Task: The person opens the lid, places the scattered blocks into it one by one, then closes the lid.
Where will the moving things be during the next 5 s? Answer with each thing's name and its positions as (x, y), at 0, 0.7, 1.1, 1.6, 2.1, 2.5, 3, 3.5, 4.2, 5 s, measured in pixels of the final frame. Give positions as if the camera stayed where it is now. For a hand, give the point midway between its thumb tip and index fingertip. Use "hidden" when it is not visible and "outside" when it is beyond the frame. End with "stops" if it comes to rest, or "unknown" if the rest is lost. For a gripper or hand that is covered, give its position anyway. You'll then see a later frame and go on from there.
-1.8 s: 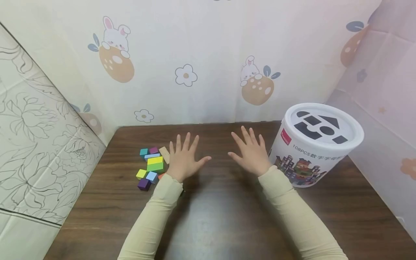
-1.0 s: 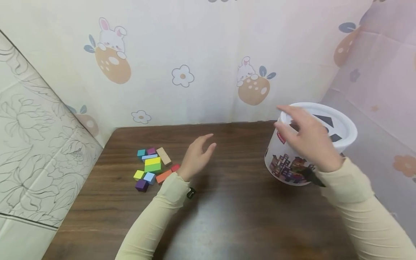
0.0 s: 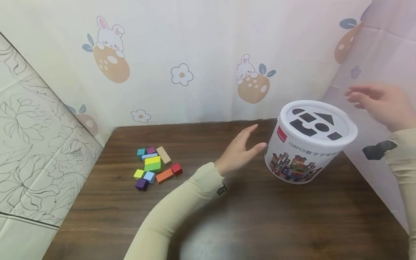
white toy block bucket: (304, 149) (304, 149) (304, 149) (304, 149) (304, 149) (304, 149) (303, 149) (303, 149) (303, 149) (288, 145)
white shape-sorter lid: (318, 123) (318, 123) (318, 123) (318, 123) (318, 123) (318, 123) (318, 123) (318, 123) (318, 123) (299, 119)
left hand: (269, 134) (283, 121) (289, 119) (295, 121) (295, 121) (296, 121) (296, 121) (296, 122) (296, 122) (277, 118)
right hand: (356, 92) (342, 106) (342, 115) unknown

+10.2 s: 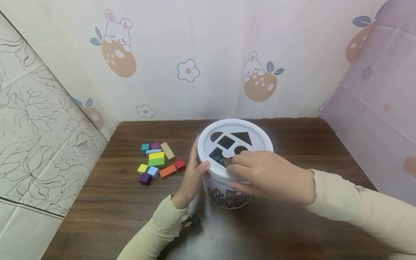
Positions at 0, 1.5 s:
right hand: (237, 178) (238, 167)

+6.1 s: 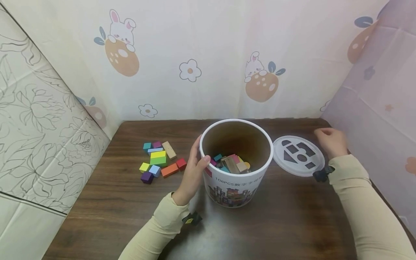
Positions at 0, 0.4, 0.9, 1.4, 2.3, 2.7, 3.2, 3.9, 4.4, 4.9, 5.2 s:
red cube block: (181, 164) (181, 164) (181, 164) (181, 164) (181, 164) (181, 164) (183, 164) (183, 157) (184, 135) (219, 129) (235, 135)
right hand: (326, 131) (297, 116) (270, 131) stops

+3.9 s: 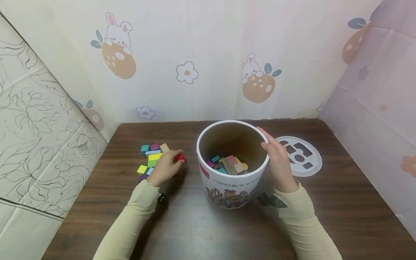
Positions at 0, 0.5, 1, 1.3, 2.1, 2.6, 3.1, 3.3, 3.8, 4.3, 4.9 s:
red cube block: (180, 158) (181, 137) (215, 131) (231, 136) hidden hidden hidden hidden hidden hidden hidden
orange rectangular block: (167, 172) (167, 172) (167, 172) (167, 172) (167, 172) (167, 172) (167, 172) (167, 172) (167, 172) (171, 170) (175, 166)
left hand: (189, 157) (190, 133) (223, 129) (242, 136) (247, 154) (231, 137) (187, 137) (181, 150) (177, 172) (174, 172) (182, 168)

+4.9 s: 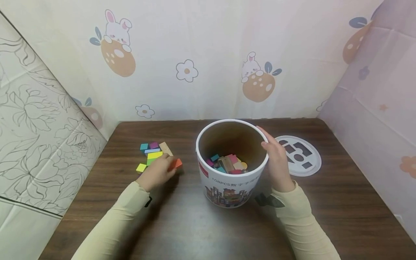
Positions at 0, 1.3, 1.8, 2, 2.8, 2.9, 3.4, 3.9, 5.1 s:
orange rectangular block: (175, 165) (216, 128) (239, 135) (241, 140) hidden hidden hidden hidden hidden
left hand: (182, 167) (225, 129) (248, 137) (250, 142) (249, 145) (249, 144) (231, 130) (188, 124) (150, 177)

